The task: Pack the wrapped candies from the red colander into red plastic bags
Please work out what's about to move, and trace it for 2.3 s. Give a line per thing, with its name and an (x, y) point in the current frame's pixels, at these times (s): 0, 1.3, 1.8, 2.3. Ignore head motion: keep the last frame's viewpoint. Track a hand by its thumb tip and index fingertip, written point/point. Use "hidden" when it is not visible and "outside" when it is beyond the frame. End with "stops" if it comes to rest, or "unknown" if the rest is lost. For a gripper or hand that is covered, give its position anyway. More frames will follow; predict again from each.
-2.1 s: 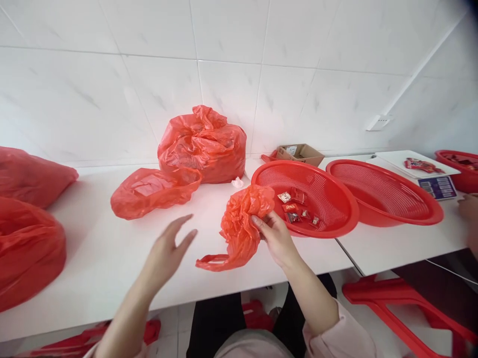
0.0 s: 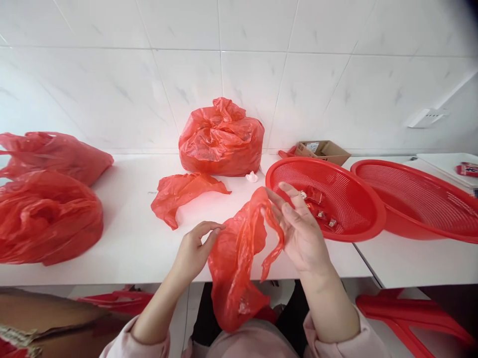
crumpled red plastic bag: (238, 259) (224, 252) hidden hidden
left hand: (221, 231)/(227, 228) (172, 249)/(171, 215) unknown
right hand: (280, 204)/(278, 189) (269, 221)/(262, 211) (240, 259)/(230, 249) (217, 255)/(214, 257)

